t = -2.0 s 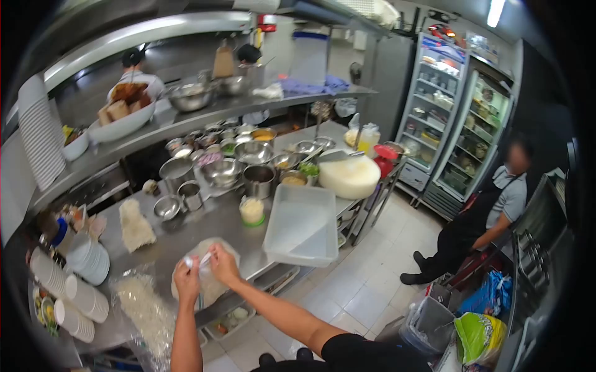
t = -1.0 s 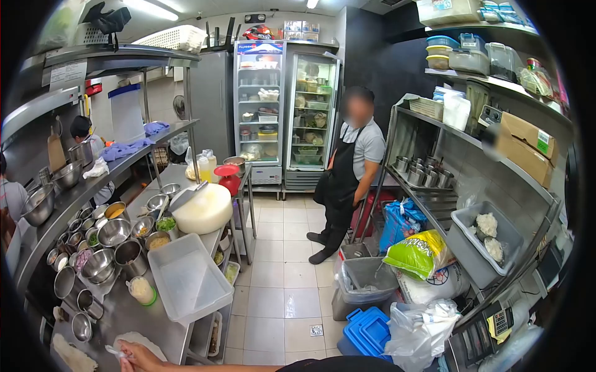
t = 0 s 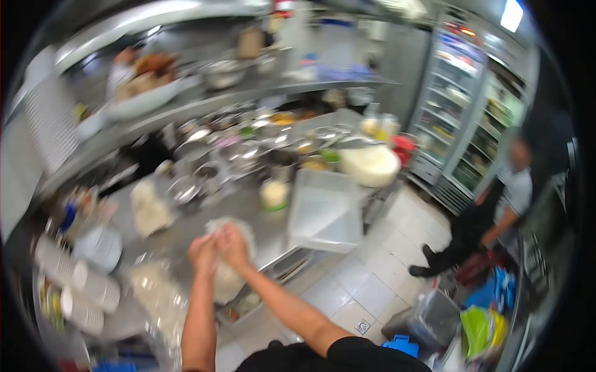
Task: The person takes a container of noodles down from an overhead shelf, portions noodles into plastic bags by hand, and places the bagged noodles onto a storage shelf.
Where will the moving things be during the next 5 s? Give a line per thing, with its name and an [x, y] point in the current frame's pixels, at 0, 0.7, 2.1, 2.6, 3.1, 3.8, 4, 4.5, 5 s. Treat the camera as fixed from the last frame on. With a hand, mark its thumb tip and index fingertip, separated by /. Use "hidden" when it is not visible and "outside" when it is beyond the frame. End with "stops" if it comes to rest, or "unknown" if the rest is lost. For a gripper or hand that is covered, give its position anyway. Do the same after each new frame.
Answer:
knotted round plastic bag of noodles: [229, 264] [221, 265] [226, 260] hidden hidden [555, 269] hidden hidden hidden
left hand: [217, 229]/[214, 232] [209, 234]/[204, 236] [165, 274]/[159, 266] unknown
right hand: [217, 236]/[221, 231] [222, 236]/[218, 231] [220, 241]/[224, 243] unknown

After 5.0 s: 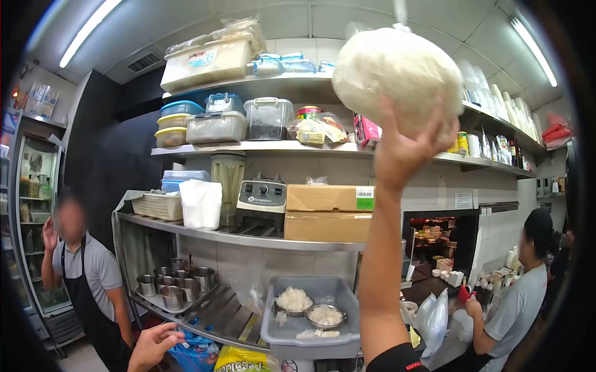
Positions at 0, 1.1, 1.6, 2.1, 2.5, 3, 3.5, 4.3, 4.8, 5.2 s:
knotted round plastic bag of noodles: [398, 79] [312, 106] [311, 105] [313, 105] [314, 105] [313, 105] [316, 108] [320, 109] [315, 109] [321, 108]
left hand: [174, 338]/[174, 326] [188, 370]/[184, 355] [252, 289]/[244, 263] [269, 263]/[261, 239] [261, 261]/[256, 235] [267, 262]/[261, 238] [258, 257]/[253, 234] stops
right hand: [384, 100]/[438, 91] [300, 132]/[308, 123] [302, 141]/[298, 124] [307, 127]/[305, 110] [305, 127]/[305, 115] [313, 122]/[305, 108] [310, 124]/[316, 110] [313, 136]/[314, 121] [315, 120]/[310, 111] [309, 123]/[331, 118]

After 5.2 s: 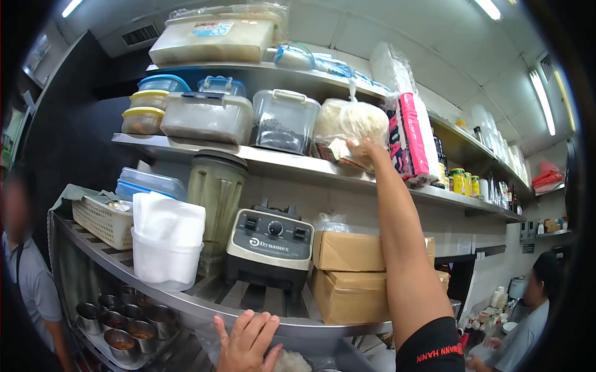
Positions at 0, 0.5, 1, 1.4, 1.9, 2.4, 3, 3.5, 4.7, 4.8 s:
right hand: [346, 139]/[370, 138] [359, 134]/[366, 128] [367, 137]/[365, 127] [361, 133]/[363, 135] [385, 132]/[384, 135] [320, 198]/[297, 183] unknown

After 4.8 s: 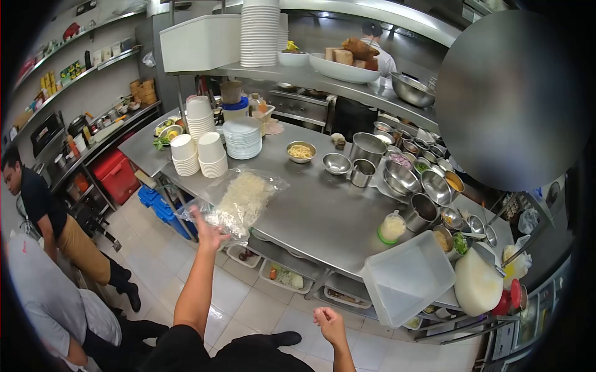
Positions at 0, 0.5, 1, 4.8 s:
long clear plastic pack of noodles: [238, 204] [241, 207] [227, 246] hidden
left hand: [194, 209]/[209, 217] [221, 203]/[222, 206] [204, 265]/[210, 254] unknown
right hand: [319, 310]/[315, 312] [293, 264]/[286, 263] [251, 243]/[255, 234] unknown

